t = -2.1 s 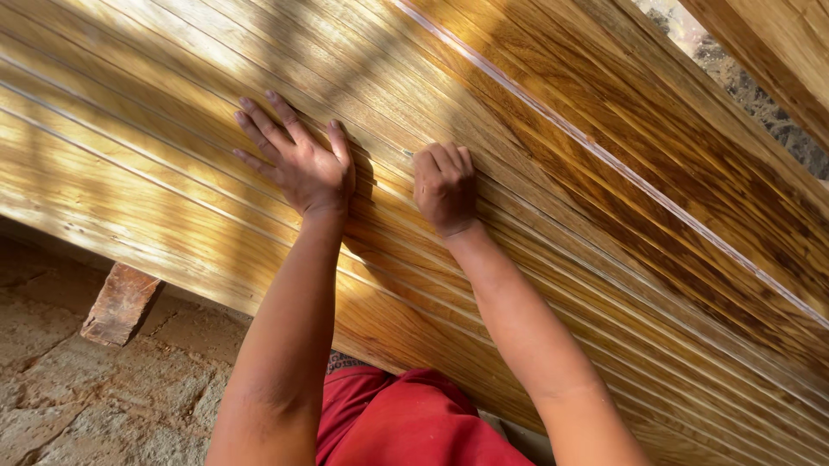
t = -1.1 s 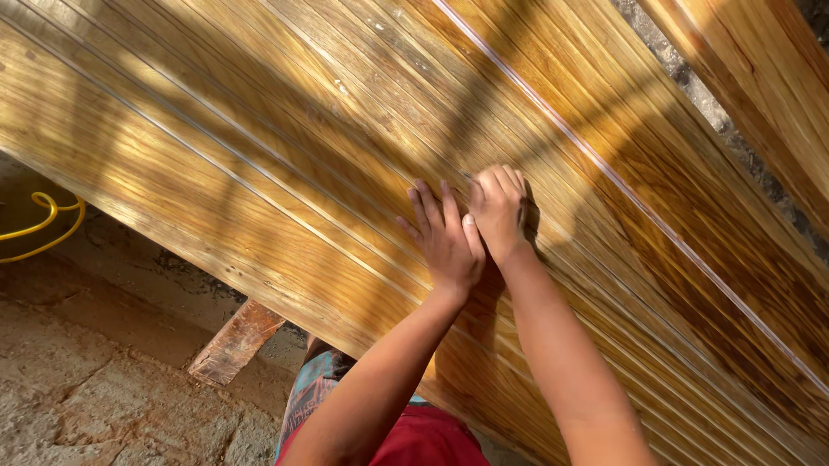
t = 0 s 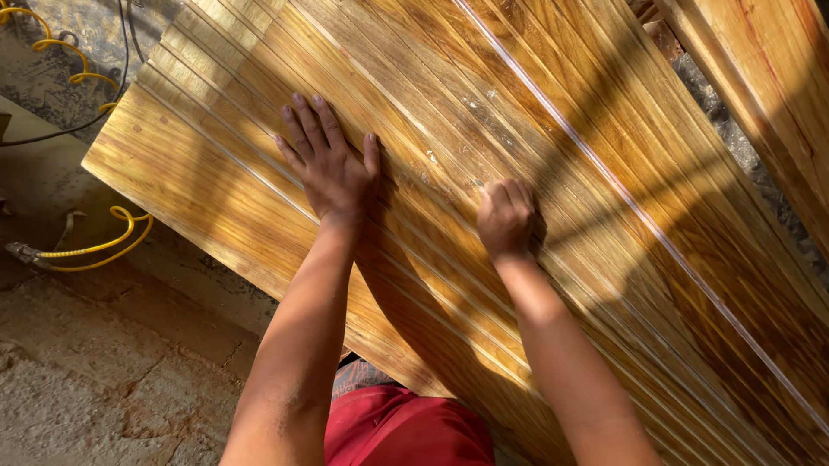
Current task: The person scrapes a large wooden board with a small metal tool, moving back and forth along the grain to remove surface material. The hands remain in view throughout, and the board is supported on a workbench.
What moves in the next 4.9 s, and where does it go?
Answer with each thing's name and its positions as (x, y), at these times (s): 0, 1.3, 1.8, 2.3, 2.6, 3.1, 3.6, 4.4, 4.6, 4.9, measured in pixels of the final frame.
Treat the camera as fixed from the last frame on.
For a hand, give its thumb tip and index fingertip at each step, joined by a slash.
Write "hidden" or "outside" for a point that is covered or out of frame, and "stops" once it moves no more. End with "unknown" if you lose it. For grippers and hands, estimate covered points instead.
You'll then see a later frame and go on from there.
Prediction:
small metal scraping tool: (481, 189) (314, 71) (267, 39) outside (249, 19) (269, 24) (318, 70) (378, 112) (490, 225) (559, 264)
left hand: (372, 137)/(316, 103) (204, 84)/(139, 54) (205, 87)/(137, 57) (207, 79)/(139, 48) (208, 83)/(143, 52) (211, 75)/(147, 43) (221, 85)/(157, 53) (248, 81)/(192, 46) (244, 68)/(192, 32) (306, 74)/(263, 35)
right hand: (490, 190)/(489, 196) (322, 72)/(320, 74) (278, 46)/(275, 42) outside (249, 14)/(251, 17) (275, 31)/(272, 28) (317, 62)/(317, 65) (403, 128)/(398, 134) (496, 233)/(494, 235) (569, 272)/(570, 272)

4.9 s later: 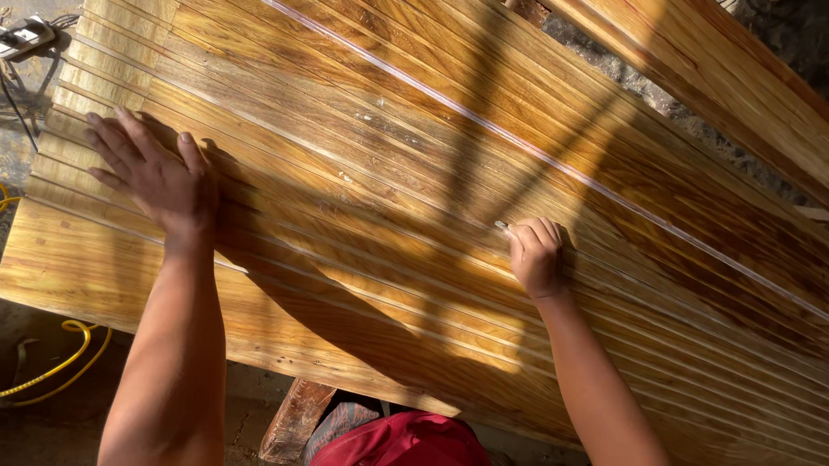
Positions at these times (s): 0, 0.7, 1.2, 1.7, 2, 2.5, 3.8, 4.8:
small metal scraping tool: (501, 227) (344, 143) (230, 92) (172, 71) (189, 73) (133, 41) (316, 132) (422, 174)
left hand: (179, 132)/(113, 107) (220, 138)/(148, 112) (209, 141)/(131, 119) (202, 137)/(125, 115) (203, 139)/(123, 115) (205, 137)/(132, 112) (222, 143)/(148, 117) (218, 134)/(149, 106)
right hand: (513, 231)/(514, 230) (363, 143)/(358, 149) (233, 90)/(236, 96) (176, 68)/(177, 71) (190, 79)/(194, 81) (140, 46)/(141, 45) (327, 137)/(329, 140) (437, 179)/(431, 188)

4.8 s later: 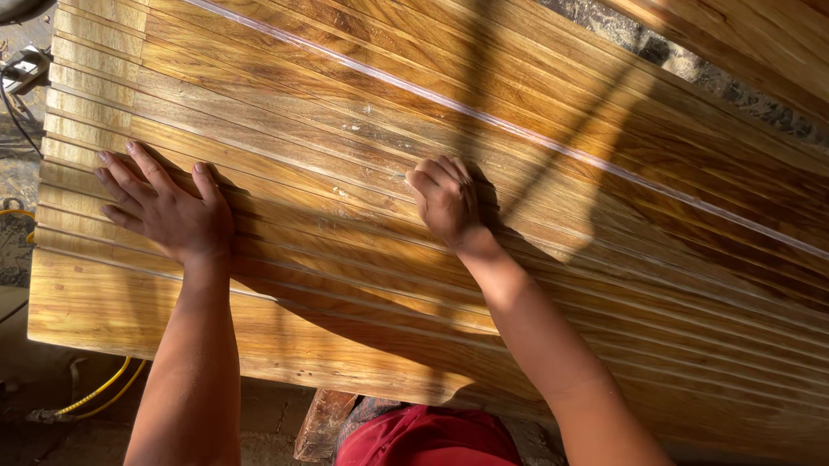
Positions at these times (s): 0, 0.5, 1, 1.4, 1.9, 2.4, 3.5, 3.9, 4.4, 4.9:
small metal scraping tool: (408, 180) (398, 178) (447, 194) (463, 197) (428, 176) (476, 196) (588, 232) (532, 213) (494, 192) (638, 227)
left hand: (198, 164)/(127, 145) (208, 162)/(140, 144) (207, 163)/(137, 144) (205, 164)/(139, 141) (206, 159)/(133, 141) (214, 170)/(145, 153) (430, 186)/(378, 172) (427, 188)/(373, 176) (439, 187)/(386, 173) (441, 187)/(390, 174)
right hand: (425, 183)/(420, 194) (424, 191)/(415, 197) (469, 204)/(468, 209) (481, 203)/(480, 211) (441, 194)/(440, 196) (483, 200)/(482, 207) (599, 233)/(601, 236) (548, 218)/(542, 224) (501, 186)/(510, 209) (648, 231)/(653, 232)

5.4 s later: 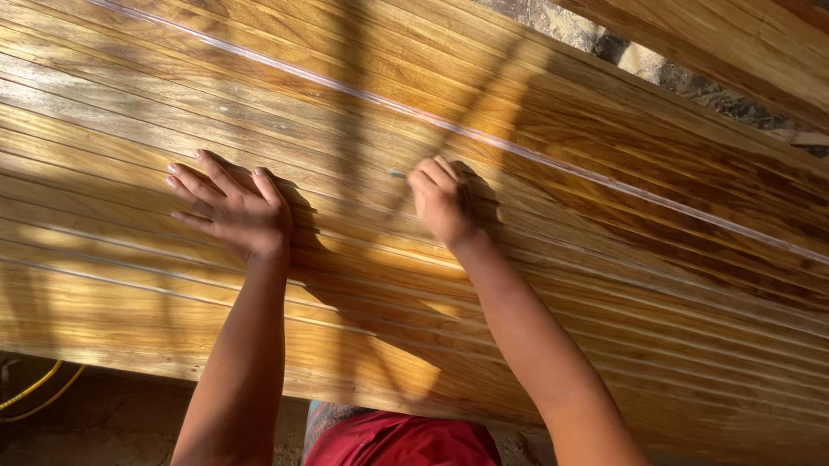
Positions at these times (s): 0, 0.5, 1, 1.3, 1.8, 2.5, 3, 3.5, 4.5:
small metal scraping tool: (399, 173) (243, 147) (89, 144) outside outside outside (8, 108) (68, 145) (85, 139)
left hand: (257, 174)/(196, 161) (251, 189)/(182, 176) outside outside outside outside outside outside outside
right hand: (407, 182)/(405, 189) (275, 154)/(275, 160) (101, 143)/(96, 146) outside outside outside (21, 108)/(22, 112) (70, 134)/(64, 139) (97, 144)/(99, 152)

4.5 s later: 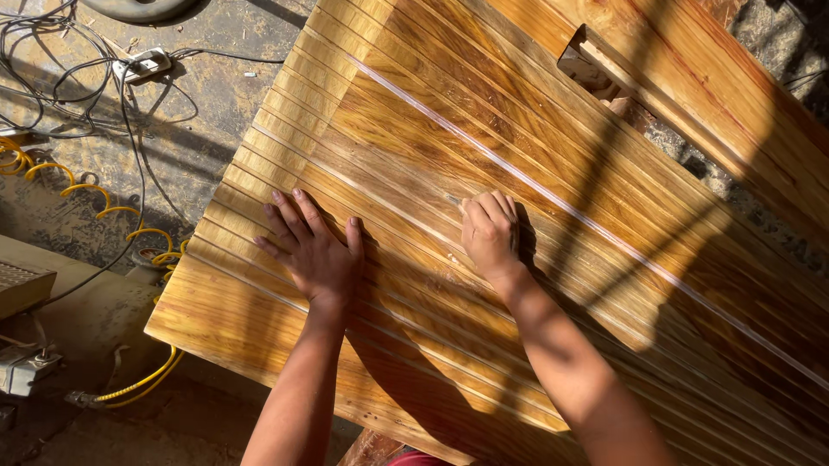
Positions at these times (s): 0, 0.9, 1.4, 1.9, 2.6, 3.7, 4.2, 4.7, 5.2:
small metal scraping tool: (455, 199) (481, 225) (431, 196) (473, 184) (326, 79) (441, 153) (601, 246) (670, 282) (657, 274)
left hand: (353, 222)/(297, 198) (358, 227)/(301, 204) (361, 234)/(304, 217) (367, 224)/(310, 203) (368, 212)/(312, 188) (378, 219)/(323, 197) (388, 220)/(332, 199) (393, 221)/(338, 202) (397, 219)/(343, 197)
right hand: (464, 206)/(460, 212) (492, 229)/(486, 235) (456, 198)/(450, 206) (484, 187)/(480, 191) (343, 90)/(343, 93) (455, 159)/(452, 167) (598, 243)/(598, 247) (675, 282)/(675, 283) (665, 274)/(667, 276)

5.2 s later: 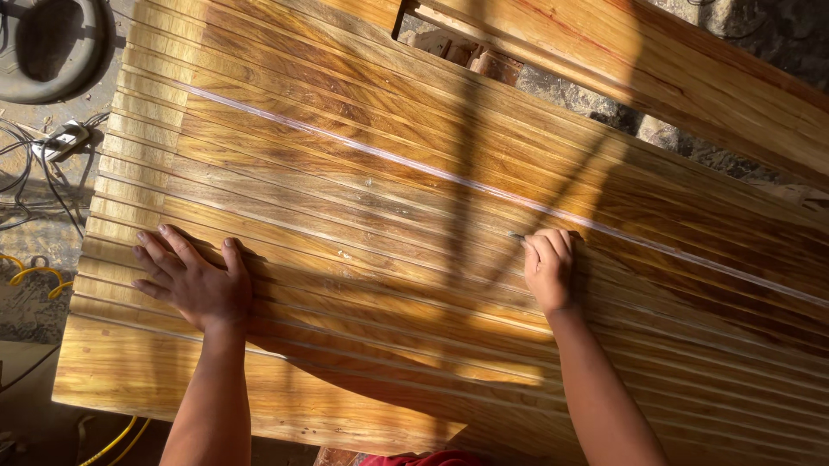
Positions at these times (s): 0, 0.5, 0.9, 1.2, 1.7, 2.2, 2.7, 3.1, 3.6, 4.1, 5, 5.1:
small metal scraping tool: (516, 236) (445, 201) (409, 194) (266, 141) (239, 126) (196, 93) (314, 149) (456, 190) (289, 140) (345, 160) (187, 86) (204, 81)
left hand: (227, 235)/(156, 224) (219, 243)/(147, 232) (208, 239)/(133, 227) (205, 236)/(131, 224) (193, 225)/(120, 213) (197, 221)/(124, 207) (217, 226)/(148, 210) (221, 214)/(151, 191) (259, 186)/(188, 165) (255, 182)/(183, 160) (258, 175)/(187, 153) (257, 175)/(186, 152)
right hand: (523, 234)/(524, 236) (453, 201)/(455, 208) (416, 193)/(414, 196) (267, 138)/(272, 143) (241, 120)/(244, 123) (198, 94)/(201, 96) (329, 153)/(328, 153) (463, 201)/(461, 201) (305, 140)/(306, 148) (356, 162)/(357, 163) (194, 81)/(197, 81) (208, 89)/(213, 91)

